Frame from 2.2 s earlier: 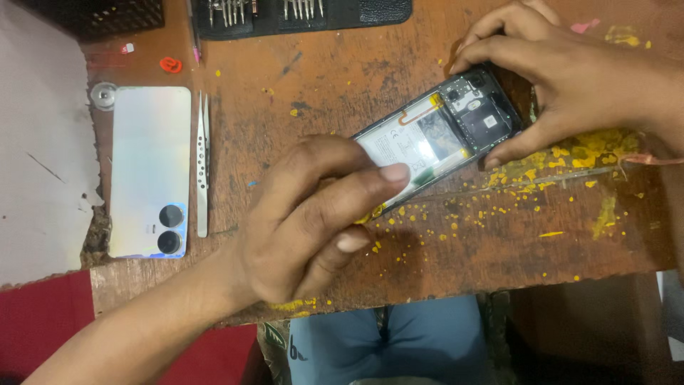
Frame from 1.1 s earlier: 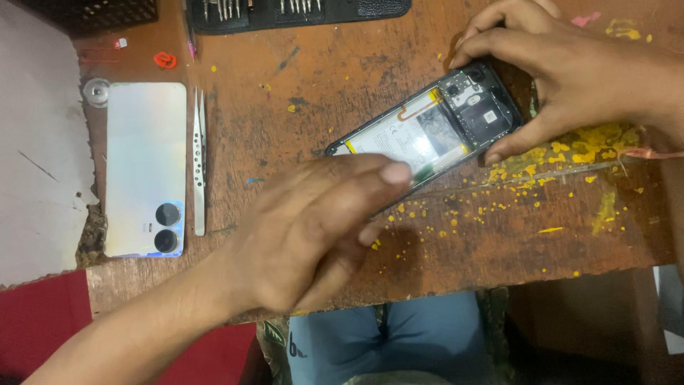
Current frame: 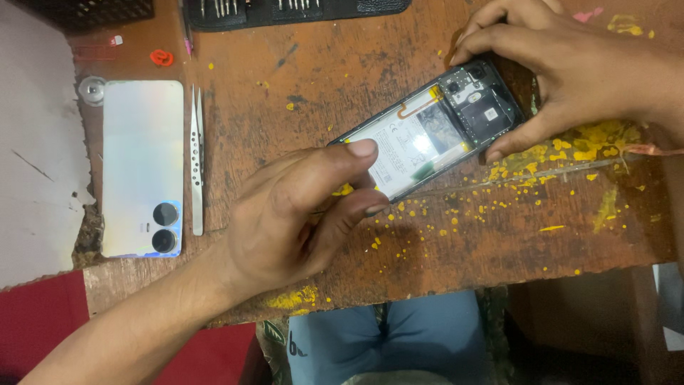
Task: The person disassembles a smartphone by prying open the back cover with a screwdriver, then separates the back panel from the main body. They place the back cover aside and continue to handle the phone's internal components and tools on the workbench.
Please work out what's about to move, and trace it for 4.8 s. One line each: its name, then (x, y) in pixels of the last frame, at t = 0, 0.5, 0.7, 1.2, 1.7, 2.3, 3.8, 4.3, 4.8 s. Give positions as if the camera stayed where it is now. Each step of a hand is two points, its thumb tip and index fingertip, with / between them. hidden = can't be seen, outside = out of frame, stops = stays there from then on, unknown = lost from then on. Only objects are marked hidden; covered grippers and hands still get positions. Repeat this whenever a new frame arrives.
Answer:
opened smartphone with exposed battery: (425, 134) (424, 135) (425, 137) (426, 136) (425, 136) (429, 136) (430, 127) (435, 126) (440, 141)
yellow screwdriver: (343, 190) (347, 196) (348, 208) (354, 242) (334, 213) (357, 211) (333, 108) (325, 82) (325, 82)
left hand: (382, 204)/(357, 152) (379, 206)/(356, 162) (380, 211)/(355, 168) (390, 253)/(371, 202) (384, 240)/(341, 192) (360, 253)/(355, 188) (319, 95)/(317, 85) (249, 105)/(229, 79) (364, 223)/(337, 115)
right hand: (501, 167)/(465, 67) (498, 166)/(465, 68) (501, 169)/(467, 69) (501, 168)/(468, 69) (500, 171)/(469, 71) (512, 170)/(465, 70) (515, 161)/(485, 61) (514, 170)/(498, 63) (507, 177)/(488, 72)

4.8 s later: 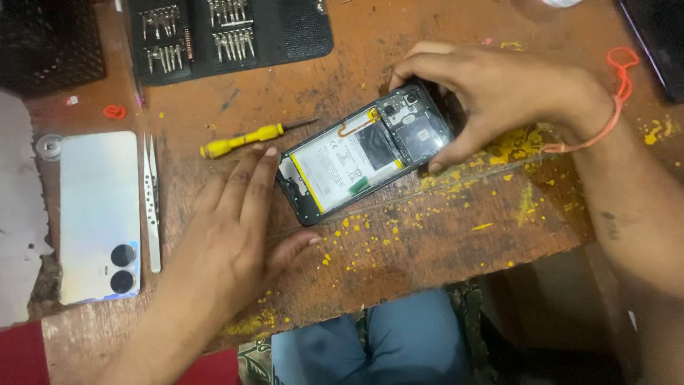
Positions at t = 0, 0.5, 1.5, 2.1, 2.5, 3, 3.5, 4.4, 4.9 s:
opened smartphone with exposed battery: (364, 152) (359, 147) (365, 124) (369, 112) (368, 134) (382, 131) (376, 133) (377, 129) (343, 104)
pearly white phone back cover: (99, 217) (99, 217) (68, 195) outside (98, 174) (128, 218) stops
black phone back cover: (657, 43) (657, 43) (657, 43) (657, 43) (657, 43) (657, 43) (657, 43) outside outside
left hand: (316, 239)/(265, 150) (315, 226)/(259, 138) (108, 262)/(59, 236) outside (158, 218)/(106, 184) (347, 206)/(306, 76) (352, 198)/(296, 77) (349, 188)/(313, 81) (324, 168)/(263, 57)
right hand: (436, 168)/(391, 87) (439, 161)/(393, 83) (422, 150)/(376, 72) (427, 134)/(383, 55) (427, 160)/(380, 75) (439, 160)/(396, 63) (437, 168)/(407, 49) (674, 72)/outside outside

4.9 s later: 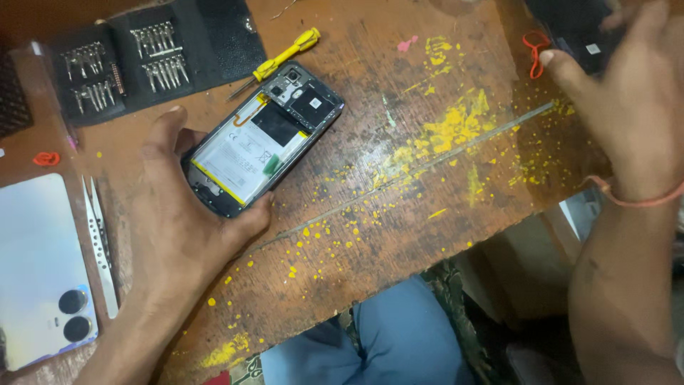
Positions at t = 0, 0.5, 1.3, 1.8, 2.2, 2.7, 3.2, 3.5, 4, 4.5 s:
opened smartphone with exposed battery: (263, 139) (274, 129) (366, 113) (367, 112) (357, 113) (353, 108) (376, 130) (363, 129) (361, 130) (367, 126)
black phone back cover: (577, 30) (453, 102) (373, 172) stops
left hand: (261, 201)/(171, 112) (273, 200)/(172, 112) (343, 175)/(288, 73) (342, 188)/(304, 80) (286, 159)/(260, 100) (280, 146)/(268, 120) (298, 176)/(296, 164) (296, 175)/(292, 163) (314, 176)/(297, 150) (321, 179)/(296, 154)
right hand: (561, 74)/(625, 34) (475, 161)/(511, 97) (430, 143)/(411, 39) (425, 136)/(413, 70) (420, 124)/(422, 76) (416, 132)/(424, 53) (430, 119)/(411, 99) (420, 158)/(398, 112) (419, 168)/(389, 96) (431, 162)/(413, 93)

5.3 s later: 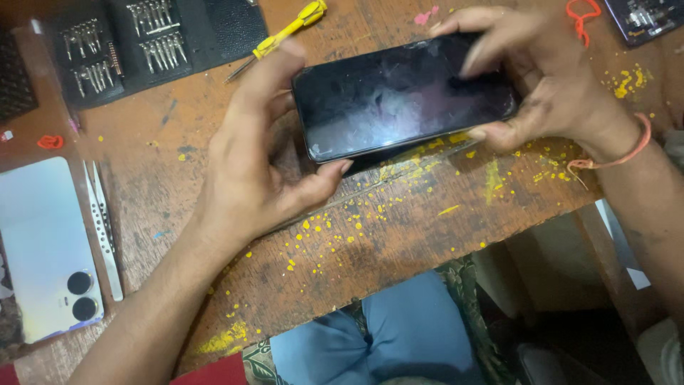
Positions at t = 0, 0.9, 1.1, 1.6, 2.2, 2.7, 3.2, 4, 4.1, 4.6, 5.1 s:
opened smartphone with exposed battery: (404, 96) (401, 95) (400, 99) (428, 52) (383, 60) (382, 58) (386, 55) (388, 61) (388, 61) (394, 65) (401, 57)
left hand: (343, 163)/(311, 74) (338, 159)/(318, 85) (334, 162)/(312, 88) (310, 107)/(309, 72) (265, 92)/(298, 79) (249, 85)/(296, 89) (325, 128)/(280, 76) (325, 126)/(306, 116) (324, 125)/(303, 115) (318, 119)/(297, 113) (315, 138)/(319, 105)
right hand: (462, 133)/(474, 55) (464, 137)/(459, 74) (461, 138)/(453, 78) (533, 58)/(477, 33) (504, 29)/(460, 41) (507, 27)/(457, 35) (497, 25)/(464, 43) (498, 42)/(463, 49) (498, 43)/(464, 53) (504, 47)/(474, 57) (508, 38)/(478, 58)

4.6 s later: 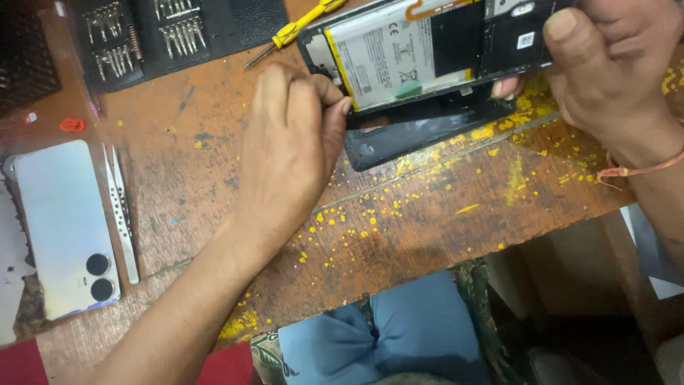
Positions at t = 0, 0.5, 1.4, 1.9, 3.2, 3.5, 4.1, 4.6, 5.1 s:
opened smartphone with exposed battery: (430, 47) (438, 37) (444, 44) (447, 23) (427, 64) (431, 69) (424, 69) (437, 72) (441, 78)
left hand: (344, 105)/(323, 98) (342, 124)/(348, 88) (351, 119)/(343, 101) (370, 158)/(359, 146) (308, 108)/(296, 77) (311, 115)/(300, 98) (308, 108)/(294, 99) (310, 140)/(315, 105) (329, 155)/(315, 146)
right hand: (557, 25)/(517, 40) (563, 14)/(521, 41) (577, 27)/(534, 47) outside/(551, 34) (544, 19)/(498, 32) (545, 24)/(502, 41) (539, 13)/(491, 31) outside/(473, 5) outside/(459, 1)

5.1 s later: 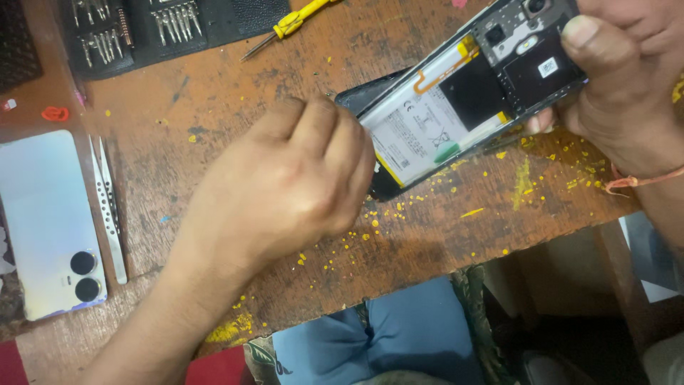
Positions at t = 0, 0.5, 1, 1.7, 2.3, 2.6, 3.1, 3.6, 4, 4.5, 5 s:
opened smartphone with exposed battery: (465, 96) (458, 100) (451, 101) (451, 103) (451, 100) (456, 97) (495, 83) (504, 74) (526, 30) (545, 11) (544, 12)
yellow screwdriver: (298, 18) (298, 18) (298, 18) (298, 18) (298, 18) (298, 18) outside (257, 35) (306, 114) (237, 187) (316, 163)
left hand: (337, 152)/(325, 141) (341, 156)/(325, 149) (344, 166)/(330, 147) (336, 155)/(325, 145) (332, 161)/(319, 151) (330, 146)/(326, 130) (287, 44)/outside (310, 67)/outside (369, 98)/(353, 45) (314, 120)/(340, 81) (344, 149)/(324, 135)
right hand: (568, 18)/(491, 25) (558, 23)/(491, 37) (554, 24)/(514, 53) (541, 37)/(486, 44) (550, 20)/(490, 37) (554, 23)/(491, 23) (632, 10)/(542, 39) outside/(585, 27) (667, 9)/outside (468, 79)/outside (460, 74)/outside

